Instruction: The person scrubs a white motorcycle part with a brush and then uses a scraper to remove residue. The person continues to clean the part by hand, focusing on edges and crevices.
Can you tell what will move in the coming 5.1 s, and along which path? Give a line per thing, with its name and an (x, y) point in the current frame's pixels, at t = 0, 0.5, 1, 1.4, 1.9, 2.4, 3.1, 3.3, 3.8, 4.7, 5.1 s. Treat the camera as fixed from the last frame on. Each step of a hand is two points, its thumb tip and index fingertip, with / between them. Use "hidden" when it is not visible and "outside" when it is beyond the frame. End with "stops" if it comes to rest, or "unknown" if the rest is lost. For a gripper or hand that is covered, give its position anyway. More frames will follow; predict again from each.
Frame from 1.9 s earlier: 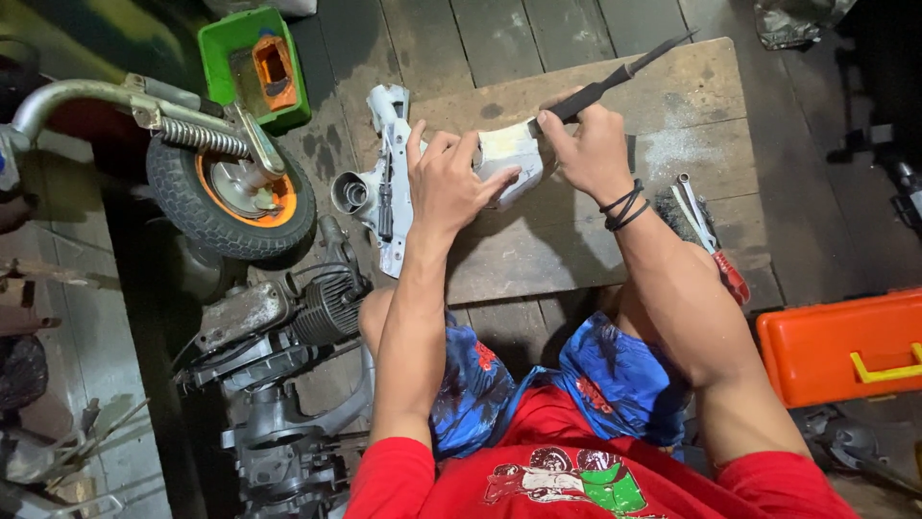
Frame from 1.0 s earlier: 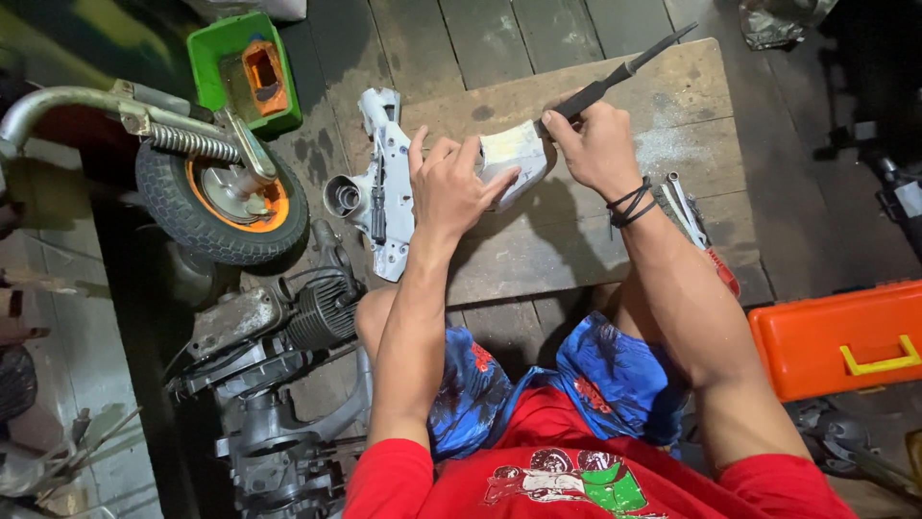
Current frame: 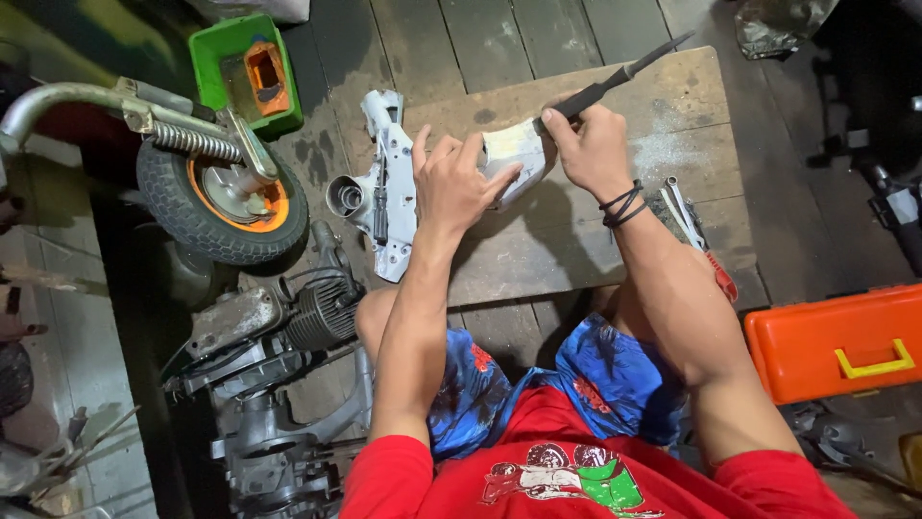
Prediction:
white plastic handlebar cover: (516, 154) (517, 156) (521, 155) (515, 154) (509, 155) (510, 155) (515, 155) (517, 157) (525, 167) (561, 200) (551, 219)
dark flat metal file: (617, 79) (617, 74) (614, 71) (613, 76) (614, 84) (611, 82) (638, 98) (571, 145) (608, 139) (604, 179) (576, 190)
left hand: (523, 162)/(481, 156) (522, 167)/(484, 157) (524, 166)/(488, 150) (522, 166)/(485, 155) (515, 165)/(477, 153) (518, 166)/(480, 151) (518, 163)/(479, 155) (525, 168)/(488, 155) (529, 175)/(494, 169) (491, 159)/(482, 157) (553, 214)/(535, 213)
right hand: (548, 109)/(549, 124) (547, 111)/(545, 117) (548, 108)/(547, 111) (550, 99)/(546, 114) (545, 107)/(543, 111) (543, 109)/(538, 120) (580, 96)/(571, 85) (534, 133)/(546, 118) (589, 106)/(595, 109) (567, 134)/(570, 132) (533, 152)/(537, 156)

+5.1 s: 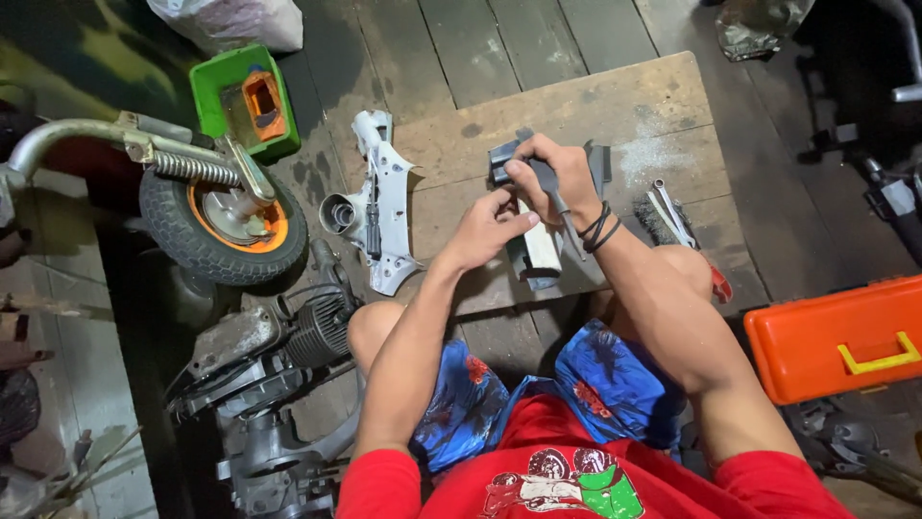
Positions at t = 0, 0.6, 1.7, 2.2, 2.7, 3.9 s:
white plastic handlebar cover: (533, 225) (486, 163) (469, 172) (474, 173) (476, 173) (484, 172)
dark flat metal file: (555, 196) (596, 138) (488, 168) (483, 175) (486, 168) (501, 175)
left hand: (536, 220)/(520, 221) (493, 181)/(486, 158) (457, 160)/(468, 150) (458, 160)/(475, 151) (477, 165)/(484, 158) (495, 184)/(492, 172)
right hand: (510, 161)/(515, 165) (591, 138)/(594, 77) (498, 180)/(487, 155) (493, 186)/(491, 173) (498, 177)/(499, 171) (514, 182)/(502, 166)

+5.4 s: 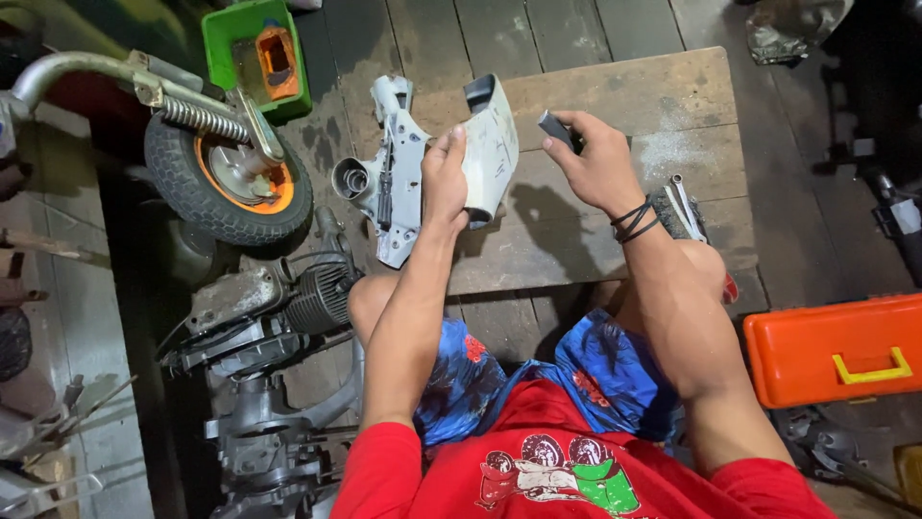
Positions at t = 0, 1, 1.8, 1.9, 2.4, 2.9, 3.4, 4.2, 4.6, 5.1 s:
white plastic handlebar cover: (487, 150) (471, 138) (523, 118) (525, 117) (517, 135) (501, 120) (490, 144) stops
dark flat metal file: (559, 131) (549, 160) (583, 160) (583, 161) (573, 168) (560, 146) (557, 156) (561, 172) stops
left hand: (458, 128)/(475, 125) (408, 122)/(418, 117) (550, 184)/(525, 136) (556, 195)/(524, 122) (525, 152)/(509, 117) (515, 130)/(468, 116) (509, 135)/(509, 143) (500, 131)/(499, 145) stops
right hand: (546, 136)/(552, 114) (521, 176)/(521, 169) (550, 154)/(543, 144) (554, 153)/(543, 144) (546, 133)/(534, 145) (528, 150)/(520, 138) (533, 163)/(532, 156) (561, 176)/(554, 161) (557, 174)/(551, 158) (558, 170)/(553, 157)

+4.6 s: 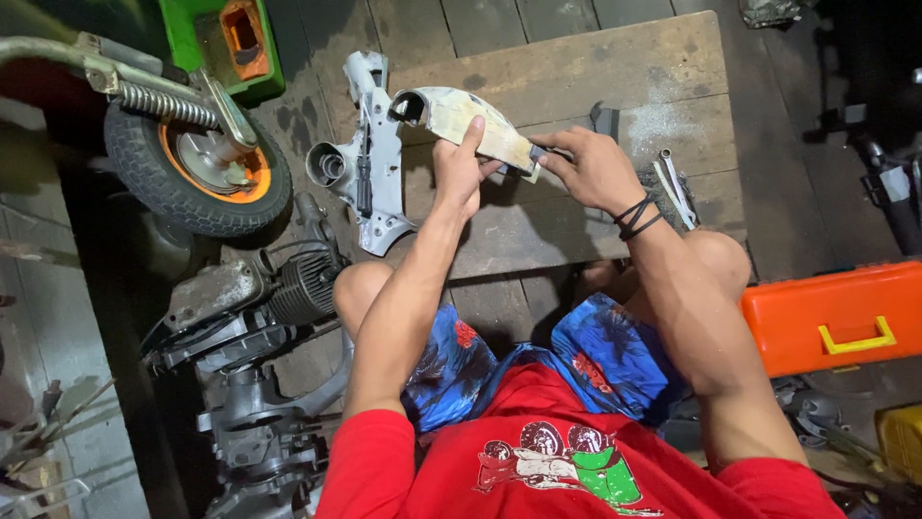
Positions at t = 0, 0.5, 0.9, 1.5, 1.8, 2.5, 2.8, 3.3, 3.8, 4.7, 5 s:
white plastic handlebar cover: (464, 123) (465, 121) (464, 122) (464, 122) (453, 119) (461, 119) (469, 118) (484, 123) (500, 124) (493, 126) (488, 128)
dark flat metal file: (542, 153) (540, 149) (538, 145) (527, 140) (504, 134) (510, 131) (518, 144) (512, 173) (541, 139) (597, 138) (594, 139)
left hand: (479, 111)/(480, 126) (480, 111)/(480, 125) (480, 111)/(478, 127) (481, 110)/(479, 124) (479, 115)/(478, 125) (474, 104)/(474, 129) (480, 109)/(477, 129) (485, 109)/(480, 131) (503, 110)/(505, 137) (496, 108)/(501, 146) (492, 103)/(494, 147)
right hand: (540, 155)/(533, 138) (539, 151)/(535, 137) (538, 146)/(538, 138) (528, 143)/(529, 134) (507, 136)/(508, 131) (515, 138)/(512, 125) (519, 148)/(519, 137) (511, 176)/(513, 167) (529, 139)/(537, 132) (534, 145)/(546, 141) (528, 147)/(540, 143)

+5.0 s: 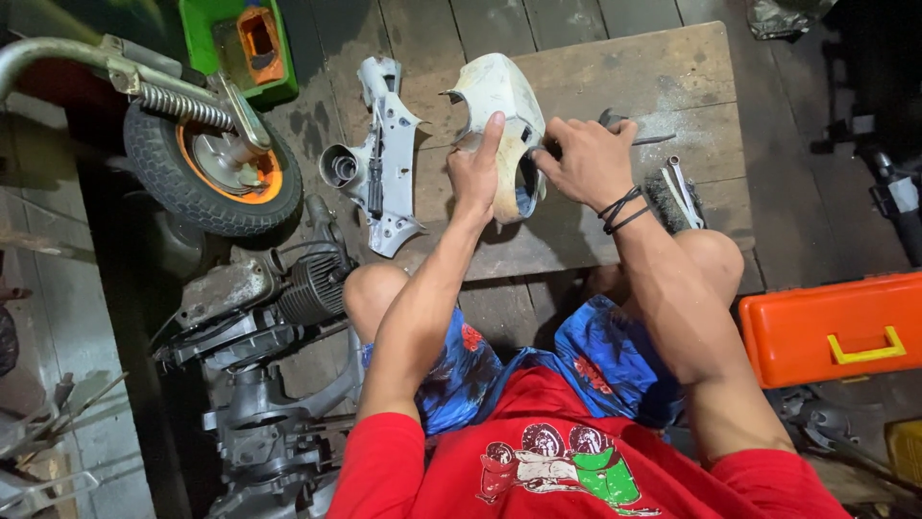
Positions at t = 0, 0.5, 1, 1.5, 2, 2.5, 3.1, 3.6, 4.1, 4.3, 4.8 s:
dark flat metal file: (605, 144) (602, 145) (607, 139) (605, 139) (601, 143) (597, 142) (605, 140) (596, 146) (595, 143) (593, 146) (585, 153)
left hand: (508, 106)/(507, 150) (507, 108)/(509, 155) (510, 110)/(506, 161) (508, 111)/(508, 151) (510, 114)/(511, 154) (509, 114)/(506, 161) (511, 116)/(501, 163) (509, 121)/(508, 158) (524, 127)/(519, 163) (505, 124)/(510, 162) (493, 125)/(500, 166)

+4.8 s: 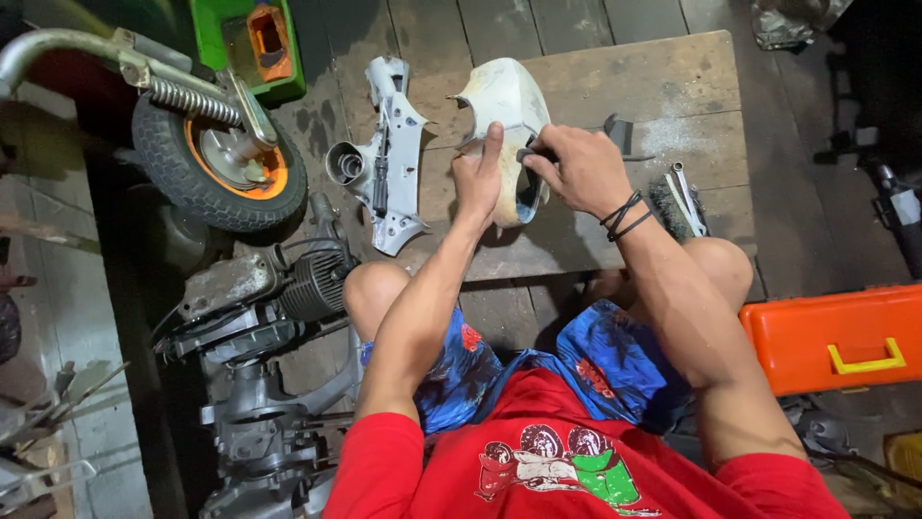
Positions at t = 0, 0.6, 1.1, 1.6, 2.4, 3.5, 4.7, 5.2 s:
white plastic handlebar cover: (507, 134) (507, 134) (507, 135) (510, 137) (511, 131) (525, 132) (551, 127) (549, 125)
dark flat metal file: (588, 156) (587, 157) (579, 159) (586, 150) (588, 159) (597, 131) (618, 120) (615, 130)
left hand: (497, 127)/(503, 167) (497, 125)/(501, 165) (498, 129)/(506, 169) (504, 123)/(506, 166) (495, 124)/(499, 162) (531, 161)/(473, 127) (547, 159)/(506, 134) (539, 150)/(499, 127)
right hand: (527, 155)/(540, 148) (529, 154)/(544, 145) (521, 160)/(533, 151) (531, 143)/(545, 141) (524, 159)/(537, 151) (583, 125)/(595, 133) (599, 111)/(601, 116) (594, 111)/(594, 116)

